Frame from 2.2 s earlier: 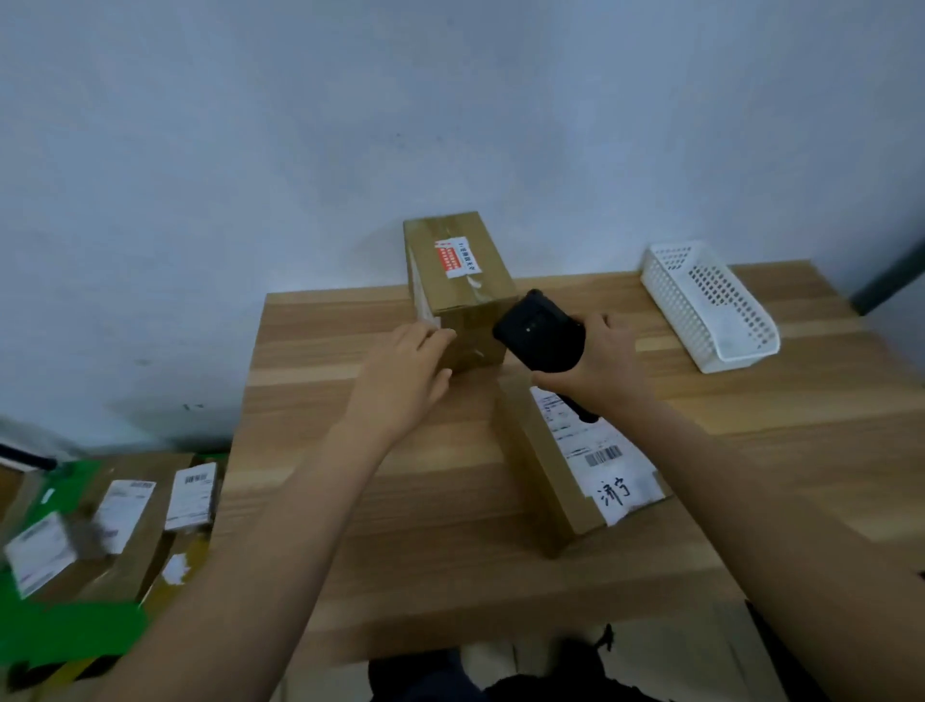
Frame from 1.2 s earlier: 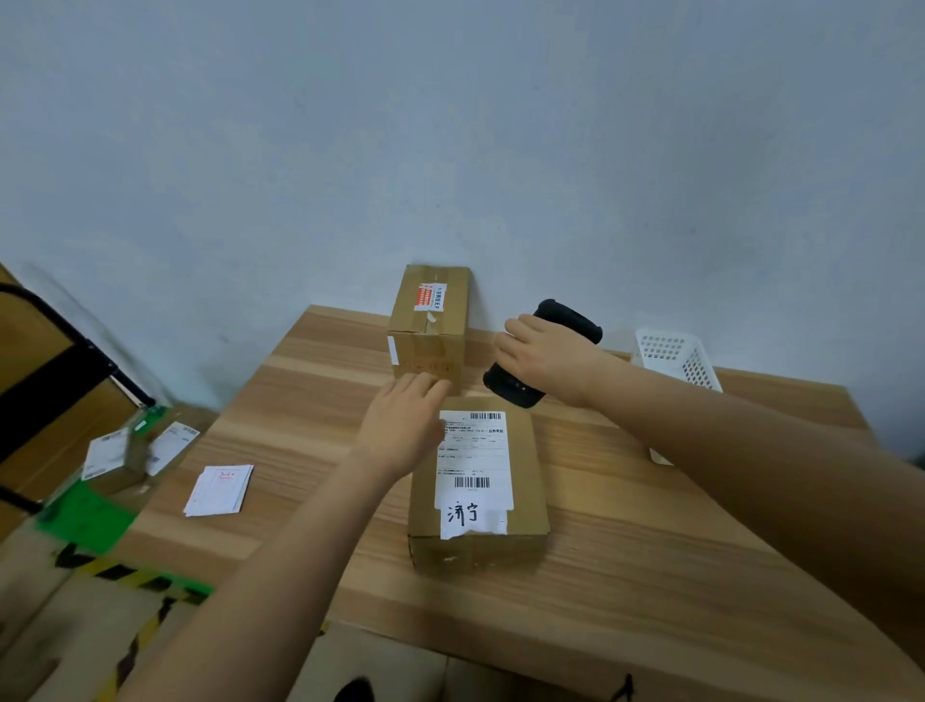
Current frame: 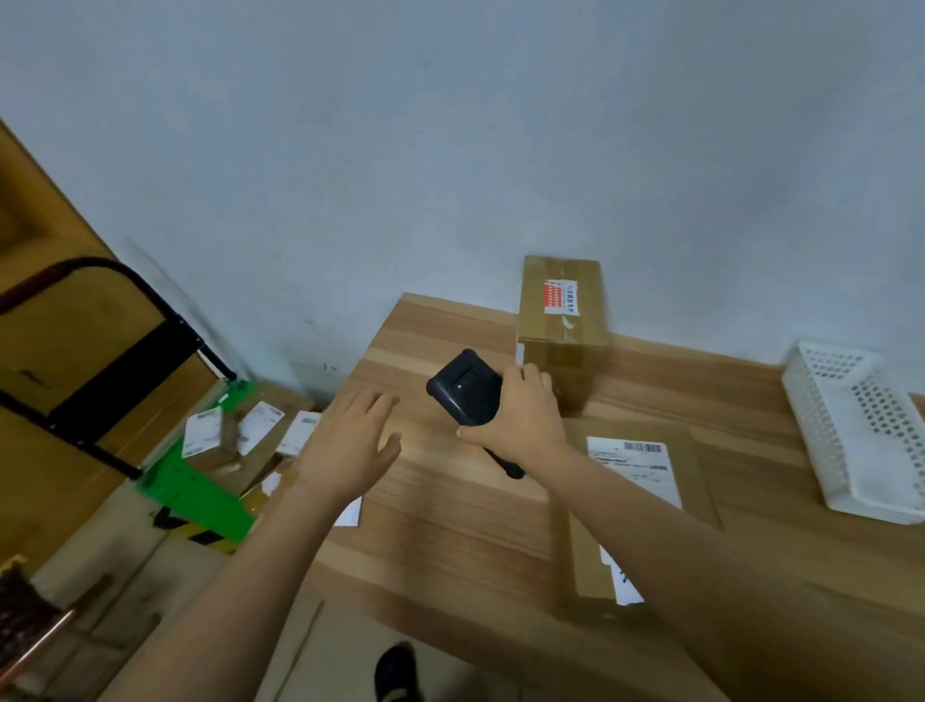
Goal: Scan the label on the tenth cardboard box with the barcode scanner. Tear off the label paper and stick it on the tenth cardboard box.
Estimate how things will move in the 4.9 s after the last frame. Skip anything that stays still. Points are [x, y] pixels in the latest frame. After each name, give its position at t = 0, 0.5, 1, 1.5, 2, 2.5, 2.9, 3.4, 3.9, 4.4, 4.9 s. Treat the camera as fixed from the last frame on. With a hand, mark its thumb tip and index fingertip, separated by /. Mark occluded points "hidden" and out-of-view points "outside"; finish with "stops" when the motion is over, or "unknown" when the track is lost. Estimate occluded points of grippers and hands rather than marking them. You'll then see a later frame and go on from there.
black handheld barcode scanner: [474, 402] [427, 421] [436, 430] stops
white sticker label with red stamp: [348, 512] [348, 512] [334, 494] [333, 490] [349, 403] [405, 326] [461, 315] [486, 327] [482, 353] [448, 330] [378, 355]
white label backing paper: hidden hidden hidden hidden hidden hidden hidden hidden hidden [434, 377] [356, 413]
left hand: [396, 441]/[392, 410] [329, 470]/[331, 450] [329, 494]/[333, 465] [329, 485]/[327, 473] [339, 400]/[336, 400] [400, 311]/[401, 312] [450, 296]/[449, 302] [459, 296]/[468, 294] [458, 316]/[468, 321] [395, 337]/[405, 347] [304, 396]/[310, 405]
right hand: [458, 428]/[496, 374] [409, 435]/[444, 415] [347, 481]/[360, 467] [352, 474]/[353, 475] [364, 405]/[372, 390] [427, 319]/[439, 302] [459, 367]/[489, 302] [507, 349]/[510, 338] [518, 328]/[520, 312] [492, 320]/[493, 318] [410, 345]/[412, 347]

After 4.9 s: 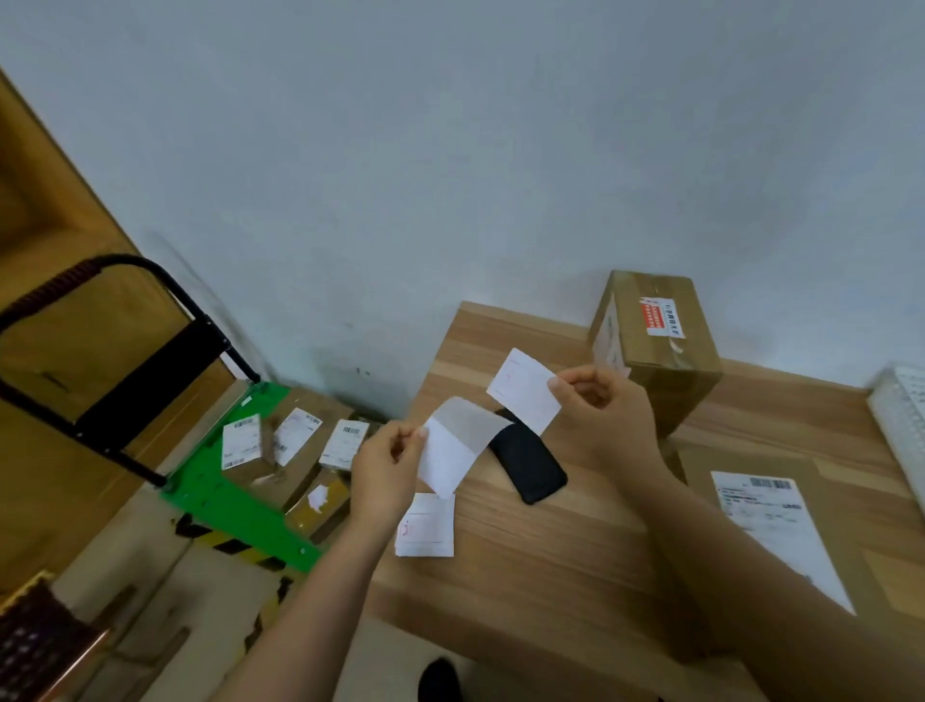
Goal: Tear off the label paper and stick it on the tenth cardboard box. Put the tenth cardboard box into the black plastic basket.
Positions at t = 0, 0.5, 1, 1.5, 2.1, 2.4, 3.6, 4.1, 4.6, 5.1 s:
plain cardboard box with white shipping label: [773, 536] [773, 536] [773, 536] [773, 536] [773, 536] [773, 536] [773, 536] [773, 536] [760, 545] [810, 556]
white sticker label with red stamp: [525, 391] [493, 477] [572, 451] [817, 533] [894, 617] [884, 634] [874, 635] [869, 634] [877, 632] outside
white label backing paper: [457, 441] [445, 520] [425, 504] stops
left hand: [421, 428]/[425, 438] [422, 493]/[421, 492] [548, 438]/[541, 453] [778, 516]/[781, 531] [849, 598]/[848, 615] [844, 615]/[827, 621] [863, 648]/[838, 608] [855, 665]/[826, 604] [857, 661]/[798, 557] [870, 696]/[775, 560]
right hand: [553, 379]/[558, 382] [507, 464]/[508, 463] [590, 438]/[592, 436] [853, 522]/[859, 494] outside [902, 624]/[922, 589] [897, 646]/[877, 615] outside/[869, 608] [904, 676]/[903, 589] outside

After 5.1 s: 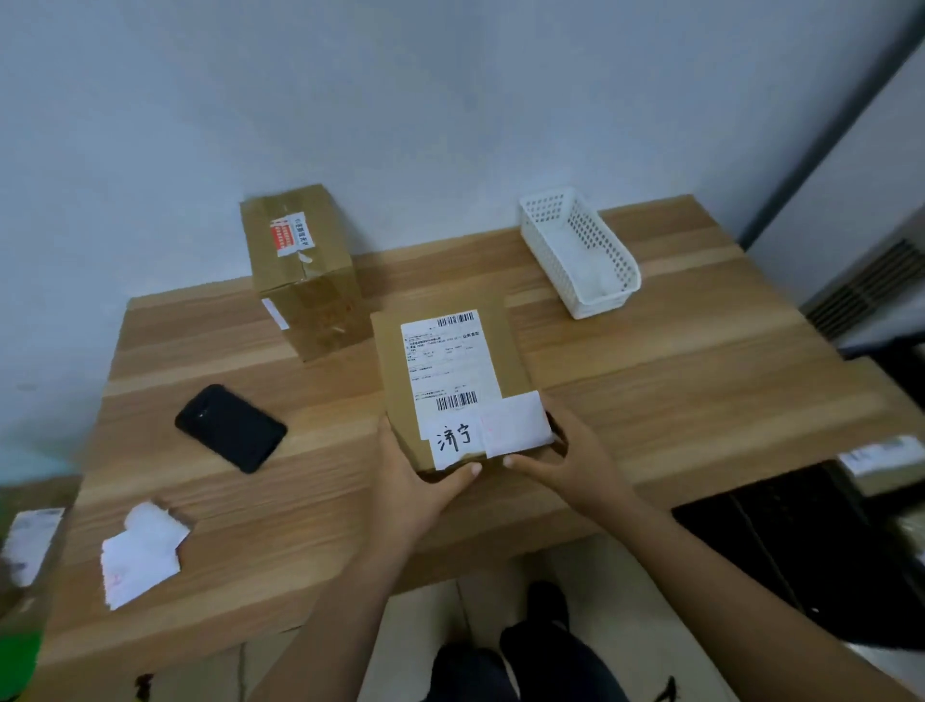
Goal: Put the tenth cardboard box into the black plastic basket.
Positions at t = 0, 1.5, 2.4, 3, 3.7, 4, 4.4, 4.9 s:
plain cardboard box with white shipping label: [454, 384] outside outside outside outside outside outside outside
white sticker label with red stamp: [515, 423] outside outside outside outside outside outside outside
left hand: [481, 468]/[409, 405] outside outside outside outside outside outside outside
right hand: [505, 459]/[522, 397] outside outside outside outside outside outside outside

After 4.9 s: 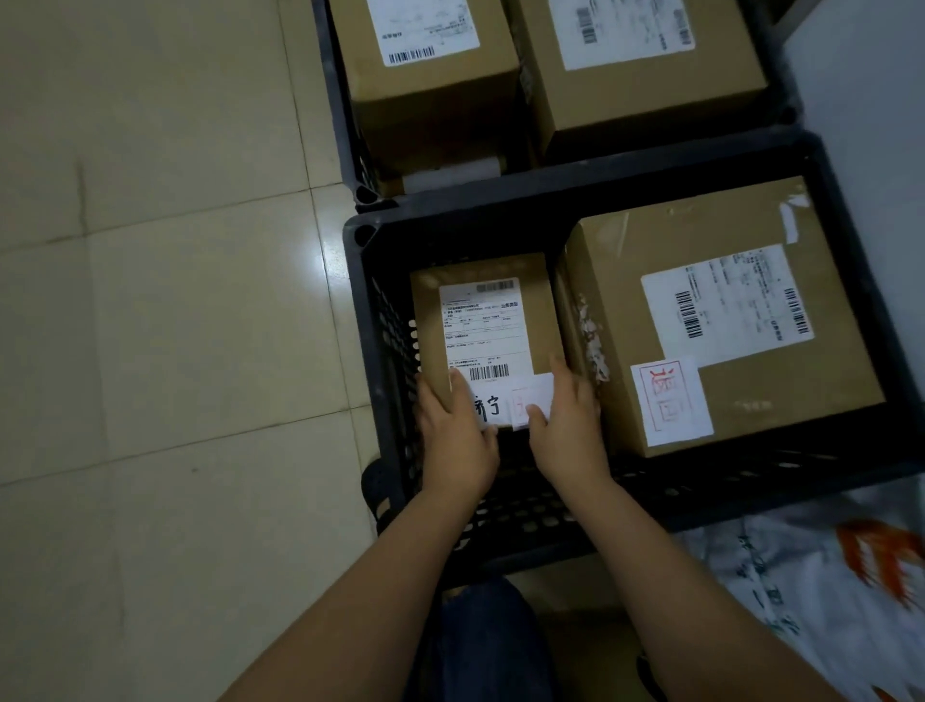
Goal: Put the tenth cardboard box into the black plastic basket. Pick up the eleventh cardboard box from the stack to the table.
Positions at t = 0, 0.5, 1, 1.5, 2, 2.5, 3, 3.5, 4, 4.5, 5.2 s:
white sticker label with red stamp: [529, 400] [519, 402] [513, 412] hidden hidden hidden hidden hidden hidden hidden hidden
left hand: [488, 424]/[454, 369] [479, 440]/[462, 376] [488, 402]/[483, 352] outside unknown
right hand: [532, 403]/[555, 351] [527, 422]/[516, 367] [524, 393]/[518, 344] outside unknown

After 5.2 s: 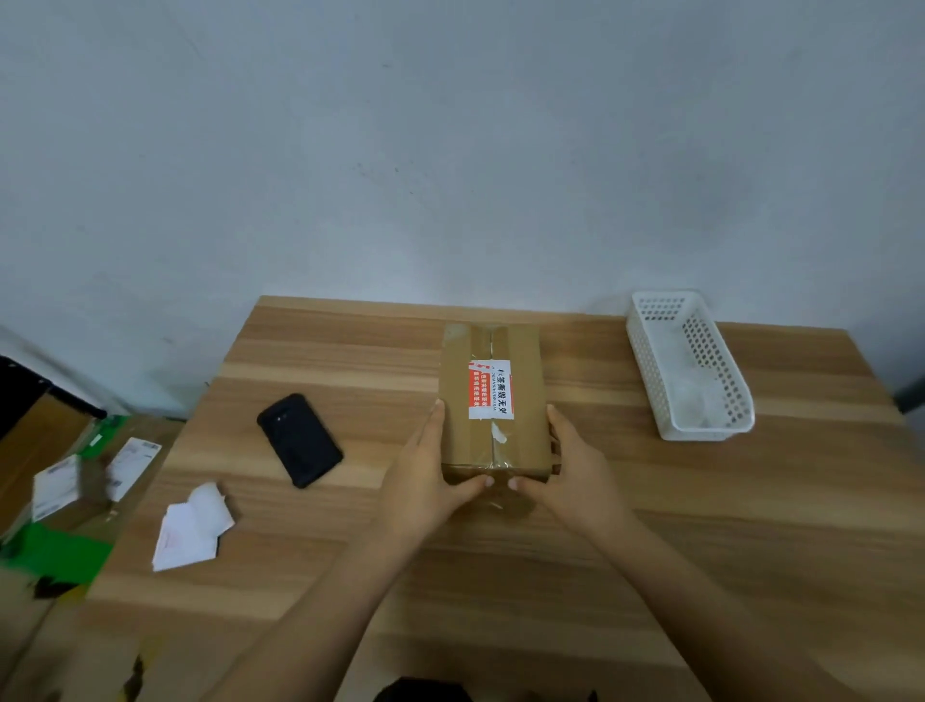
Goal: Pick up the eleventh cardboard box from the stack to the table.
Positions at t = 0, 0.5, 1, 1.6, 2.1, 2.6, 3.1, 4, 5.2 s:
taped cardboard box with red MAKEUP print: [494, 407] [453, 426] [434, 434] [469, 410] [416, 399] [425, 394] [422, 399] [451, 417] [469, 446]
left hand: [492, 478]/[437, 395] [436, 515]/[374, 436] [403, 528]/[382, 460] [438, 496]/[410, 416] [391, 471]/[379, 405] [401, 464]/[370, 399] [388, 468]/[363, 407] [401, 480]/[378, 417] [421, 514]/[395, 454]
right hand: [508, 483]/[547, 399] [498, 516]/[523, 447] [461, 510]/[483, 469] [489, 480]/[505, 426] [444, 457]/[462, 409] [430, 462]/[446, 400] [441, 478]/[485, 416] [474, 381]/[486, 344] [527, 513]/[538, 464]

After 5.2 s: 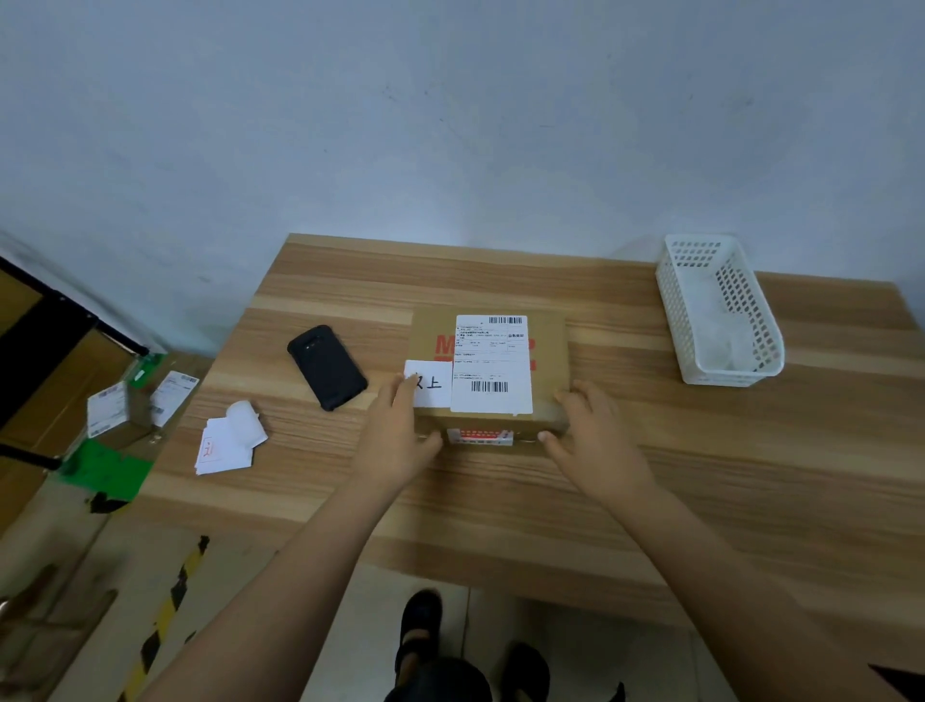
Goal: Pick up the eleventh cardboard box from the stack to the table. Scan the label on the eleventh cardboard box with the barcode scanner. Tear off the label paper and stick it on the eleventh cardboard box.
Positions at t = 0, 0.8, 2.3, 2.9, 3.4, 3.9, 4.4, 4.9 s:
black handheld barcode scanner: [327, 366] [313, 364] [542, 275] [566, 250] [535, 271] [336, 326] [313, 351] [314, 357]
left hand: [440, 427]/[417, 371] [211, 429]/[205, 399] [436, 307]/[437, 260] [472, 324]/[469, 275] [448, 329]/[439, 283] [277, 358]/[266, 320] [216, 401]/[220, 397] [228, 414]/[234, 406]
right hand: [543, 430]/[556, 388] [283, 403]/[284, 376] [554, 294]/[530, 246] [572, 273]/[544, 256] [553, 283]/[522, 236] [329, 355]/[356, 311] [305, 374]/[338, 350] [248, 414]/[264, 420]

